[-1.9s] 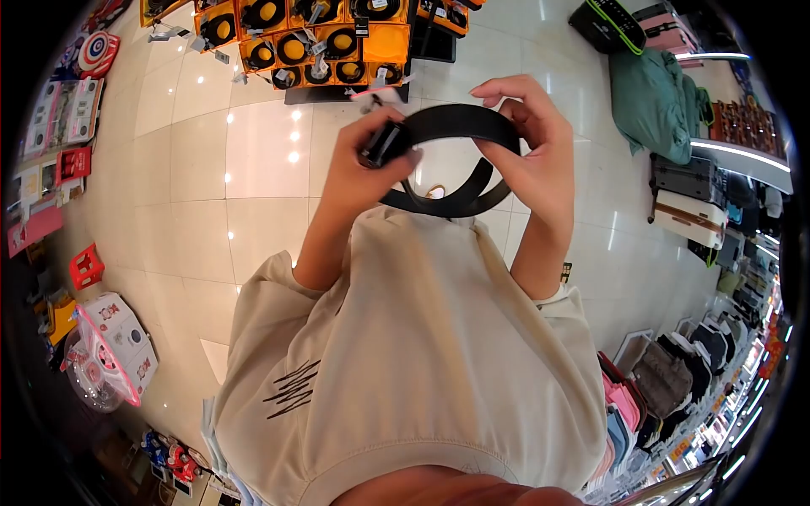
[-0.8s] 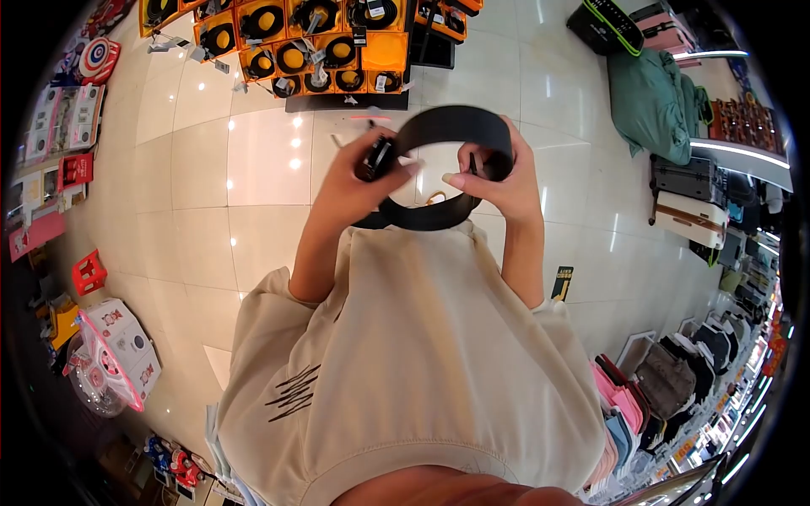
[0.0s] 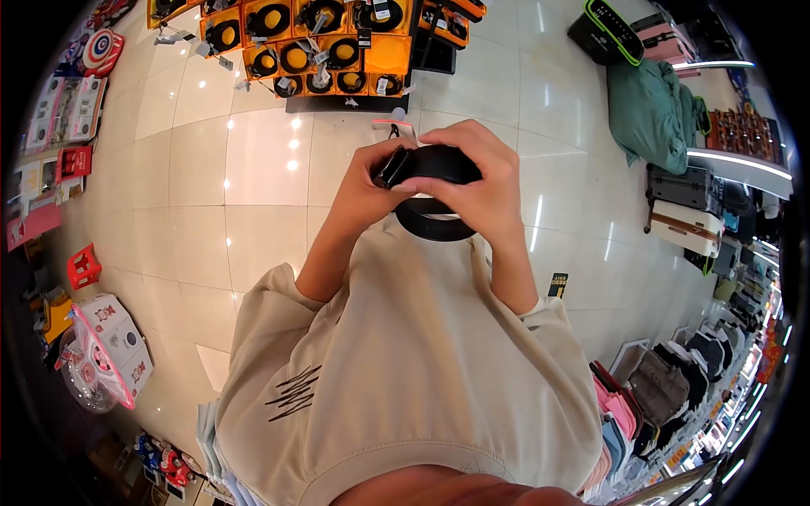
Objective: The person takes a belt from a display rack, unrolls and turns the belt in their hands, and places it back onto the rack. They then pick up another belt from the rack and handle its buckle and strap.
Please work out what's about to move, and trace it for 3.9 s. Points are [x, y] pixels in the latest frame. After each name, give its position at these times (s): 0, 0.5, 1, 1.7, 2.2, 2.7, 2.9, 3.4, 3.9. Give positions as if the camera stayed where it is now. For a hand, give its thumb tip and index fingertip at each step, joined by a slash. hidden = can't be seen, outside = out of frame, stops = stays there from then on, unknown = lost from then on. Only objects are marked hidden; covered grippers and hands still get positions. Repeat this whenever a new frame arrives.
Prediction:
black belt with dark buckle: [433, 171] [442, 131] [416, 132] [429, 161] [435, 182] [438, 167] [435, 169] [440, 173] [445, 174]
left hand: [422, 184]/[414, 152] [382, 165]/[376, 152] [404, 143]/[385, 124] [432, 177]/[423, 144] [434, 203]/[428, 186] [446, 192]/[434, 166] [431, 183]/[420, 163] [437, 190]/[427, 168] [440, 189]/[434, 172]
right hand: [412, 180]/[430, 141] [559, 128]/[569, 116] [424, 197]/[441, 124] [448, 171]/[452, 160] [452, 184]/[449, 168] [462, 165]/[467, 158] [454, 168]/[461, 161] [463, 172]/[469, 162] [466, 160]/[474, 164]

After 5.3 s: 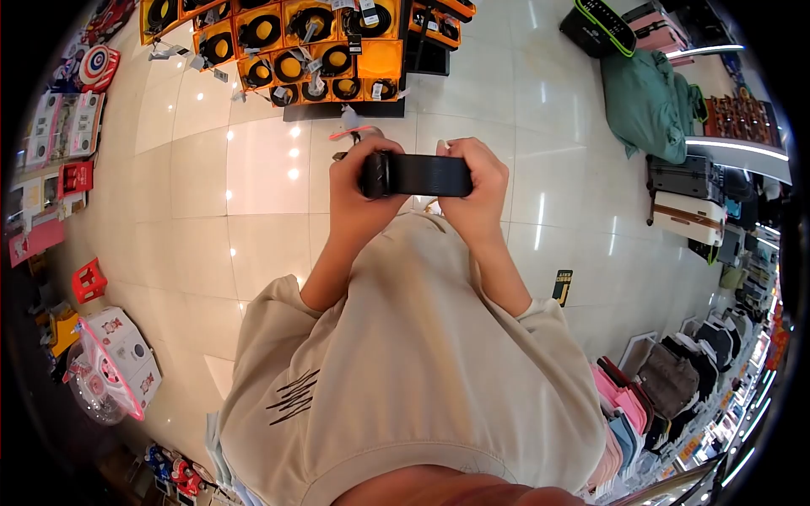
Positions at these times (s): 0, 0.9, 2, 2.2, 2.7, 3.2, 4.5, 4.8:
black belt with dark buckle: [418, 175] [421, 180] [421, 163] [424, 179] [396, 206] [330, 195] [375, 61] [376, 58]
left hand: [408, 185]/[400, 157] [408, 190]/[395, 163] [414, 179]/[377, 129] [414, 198]/[393, 154] [381, 213]/[386, 180] [318, 219]/[302, 164] [370, 68]/[356, 71] [375, 63]/[360, 66]
right hand: [445, 154]/[451, 160] [440, 173]/[449, 167] [431, 183]/[433, 164] [424, 199]/[425, 179] [368, 183]/[378, 181] [344, 154]/[335, 165] [383, 62]/[383, 49] [380, 59]/[380, 48]

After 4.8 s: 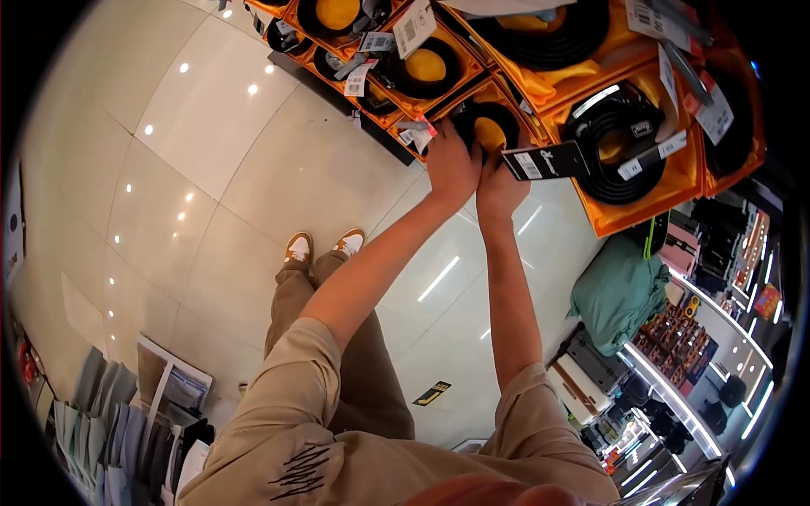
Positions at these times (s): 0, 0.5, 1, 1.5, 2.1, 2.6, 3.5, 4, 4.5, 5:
left hand: [479, 144]/[451, 122] [484, 170]/[465, 145] [362, 282]/[386, 297] [367, 365]/[383, 386] [486, 433]/[493, 432] [549, 399]/[547, 403] [669, 286]/[664, 298] [701, 249]/[697, 257] [712, 210]/[706, 212] [729, 170]/[723, 164]
right hand: [496, 153]/[515, 136] [484, 148]/[509, 127] [370, 289]/[393, 291] [358, 378]/[351, 367] [493, 435]/[478, 424] [558, 407]/[545, 401] [664, 288]/[653, 287] [711, 260]/[705, 259] [721, 222]/[716, 221] [738, 174]/[735, 170]

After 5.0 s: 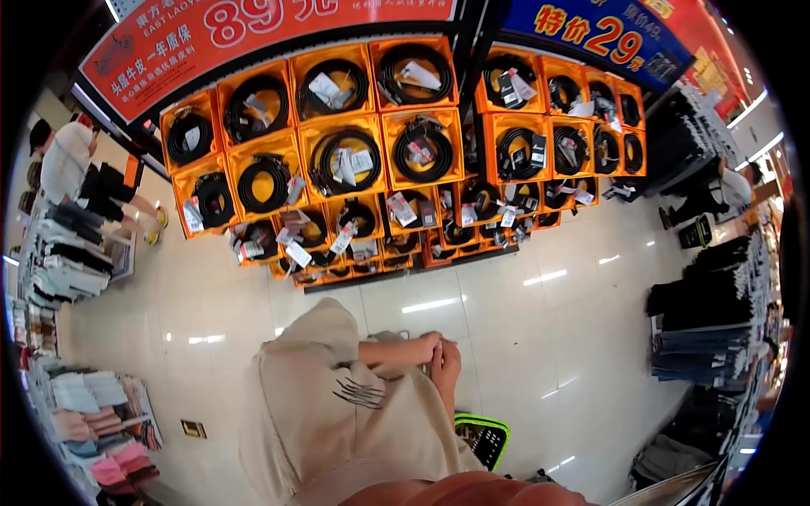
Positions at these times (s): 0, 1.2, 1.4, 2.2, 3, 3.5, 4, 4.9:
black belt with maroon label sleeve: [334, 87] [334, 87] [334, 87] [334, 87] [319, 118] [337, 163] [463, 265] [507, 414]
left hand: [448, 352]/[449, 347] [496, 300]/[493, 292] [482, 298]/[477, 293] [306, 117]/[323, 109] [277, 117]/[297, 103] [339, 187]/[323, 159] [470, 313]/[464, 270] [513, 456]/[519, 424]
right hand: [440, 346]/[438, 342] [478, 294]/[480, 300] [466, 284]/[467, 292] [333, 75]/[333, 62] [321, 129]/[316, 117] [359, 225]/[363, 202] outside outside

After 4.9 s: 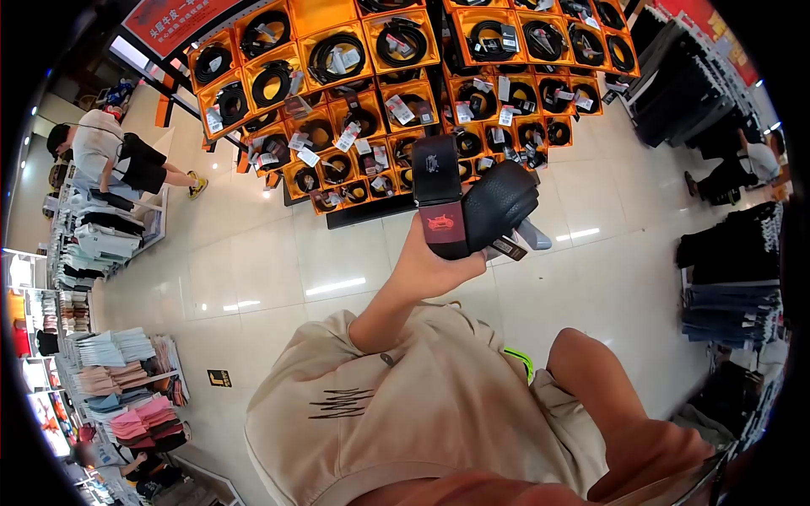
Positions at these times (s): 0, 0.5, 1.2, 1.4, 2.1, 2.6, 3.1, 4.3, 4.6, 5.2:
black belt with maroon label sleeve: [471, 205] [401, 192] [381, 191] [380, 192] [398, 217] [392, 219] [393, 217] [404, 225] [402, 227] [422, 257]
left hand: [483, 255]/[479, 201] [408, 243]/[400, 189] [380, 236]/[375, 184] [377, 237]/[372, 184] [390, 263]/[399, 223] [385, 268]/[389, 229] [384, 264]/[386, 223] [401, 267]/[407, 230] [399, 270]/[408, 230] [396, 295]/[421, 252]
right hand: outside outside outside [654, 505]/outside outside unknown

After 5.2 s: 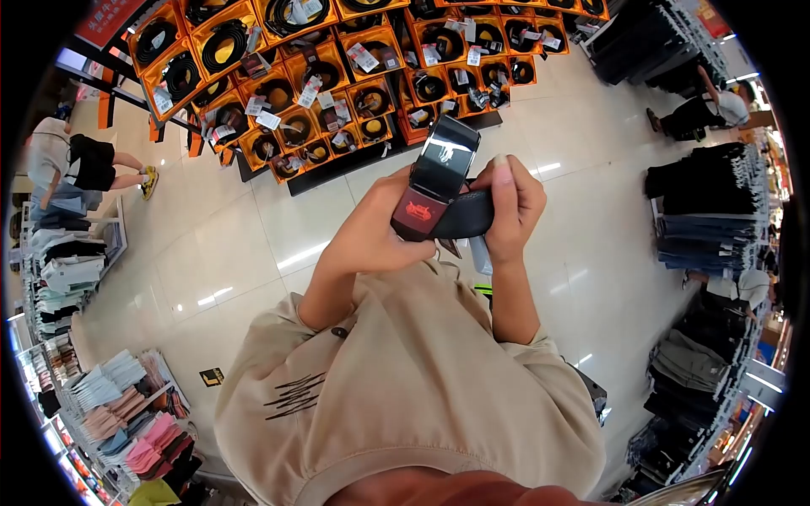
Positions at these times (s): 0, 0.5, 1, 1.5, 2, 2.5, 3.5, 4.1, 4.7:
black belt with maroon label sleeve: [443, 196] [445, 176] [449, 177] [442, 193] [443, 200] [429, 196] [290, 187] [334, 164] [540, 111]
left hand: [429, 242]/[452, 188] [443, 198]/[422, 153] [452, 215]/[426, 156] [442, 218]/[422, 170] [445, 224]/[423, 176] [430, 224]/[406, 170] [316, 193]/[276, 161] [341, 186]/[313, 143] [539, 134]/[525, 88]
right hand: [495, 166]/[485, 188] [507, 172]/[490, 189] [496, 172]/[487, 176] [642, 403]/[548, 372] [560, 418]/[413, 409] [361, 332]/[205, 264] [198, 137]/[181, 154] [420, 133]/[411, 151] [576, 104]/[550, 101]

